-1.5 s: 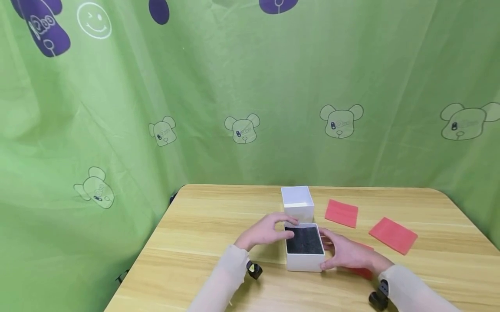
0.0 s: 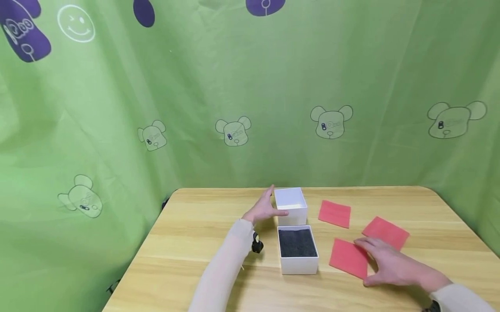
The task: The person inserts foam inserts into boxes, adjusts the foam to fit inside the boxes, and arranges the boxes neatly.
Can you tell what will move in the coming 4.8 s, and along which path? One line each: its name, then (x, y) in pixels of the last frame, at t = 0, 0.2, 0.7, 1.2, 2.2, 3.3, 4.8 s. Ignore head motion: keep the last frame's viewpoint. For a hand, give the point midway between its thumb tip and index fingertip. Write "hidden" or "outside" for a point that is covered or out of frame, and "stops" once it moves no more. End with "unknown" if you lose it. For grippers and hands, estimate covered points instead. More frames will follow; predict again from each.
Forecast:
red foam sheet: (349, 258) (349, 258) (350, 258) (350, 258) (347, 237) (307, 199) (291, 201)
right hand: (367, 258) (366, 259) (365, 257) (364, 255) (362, 235) (324, 199) (307, 201)

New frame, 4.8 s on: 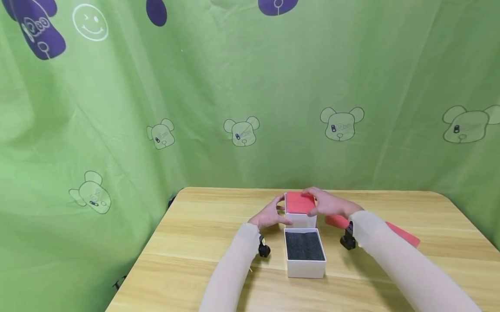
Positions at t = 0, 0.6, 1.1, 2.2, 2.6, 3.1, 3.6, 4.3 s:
right hand: (315, 203) (313, 202) (312, 203) (315, 204) (313, 204) (306, 203) (303, 203) (301, 204)

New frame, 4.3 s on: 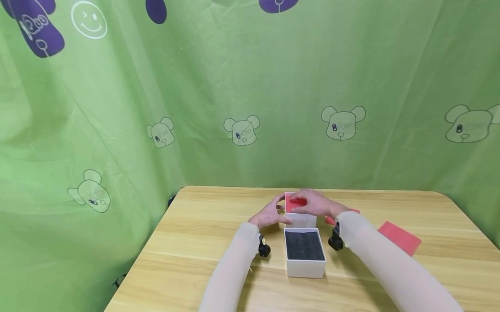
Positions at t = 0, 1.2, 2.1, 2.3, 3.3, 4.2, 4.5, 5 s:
red foam sheet: (400, 238) (400, 238) (400, 238) (400, 238) (396, 238) (392, 238) (391, 231) (369, 221)
right hand: (302, 204) (333, 201) (397, 236) (402, 237) (408, 239) (406, 238) (401, 230) (382, 217)

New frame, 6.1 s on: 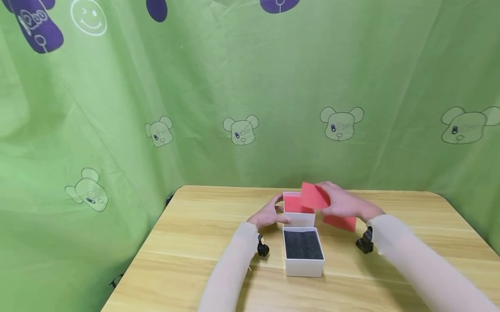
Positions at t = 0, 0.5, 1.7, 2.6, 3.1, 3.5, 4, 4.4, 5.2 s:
red foam sheet: (316, 197) (303, 202) (298, 202) stops
right hand: (327, 197) (316, 201) (309, 204) (306, 202) (307, 202) (307, 202) (313, 203) (313, 202) (318, 204)

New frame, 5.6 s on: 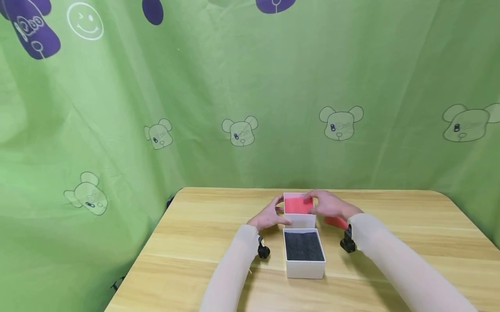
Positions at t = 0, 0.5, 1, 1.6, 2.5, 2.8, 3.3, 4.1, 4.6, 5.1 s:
red foam sheet: (337, 223) (337, 223) (337, 223) (341, 218) (340, 220) (340, 218) (334, 199) (307, 199) (301, 203) (298, 203)
right hand: (316, 205) (320, 202) (345, 203) (353, 218) (354, 219) (354, 216) (347, 199) (320, 199) (315, 202) (311, 203)

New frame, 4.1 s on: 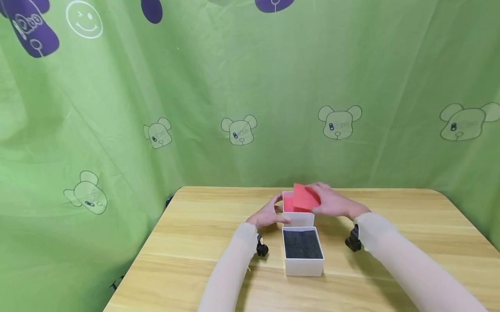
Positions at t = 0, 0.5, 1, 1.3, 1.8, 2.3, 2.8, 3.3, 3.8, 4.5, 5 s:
red foam sheet: (306, 198) (301, 201) stops
right hand: (319, 198) (314, 200) (310, 202) (310, 202) (304, 200) (301, 199) (301, 200) (301, 202) (306, 202) (310, 201) (313, 202)

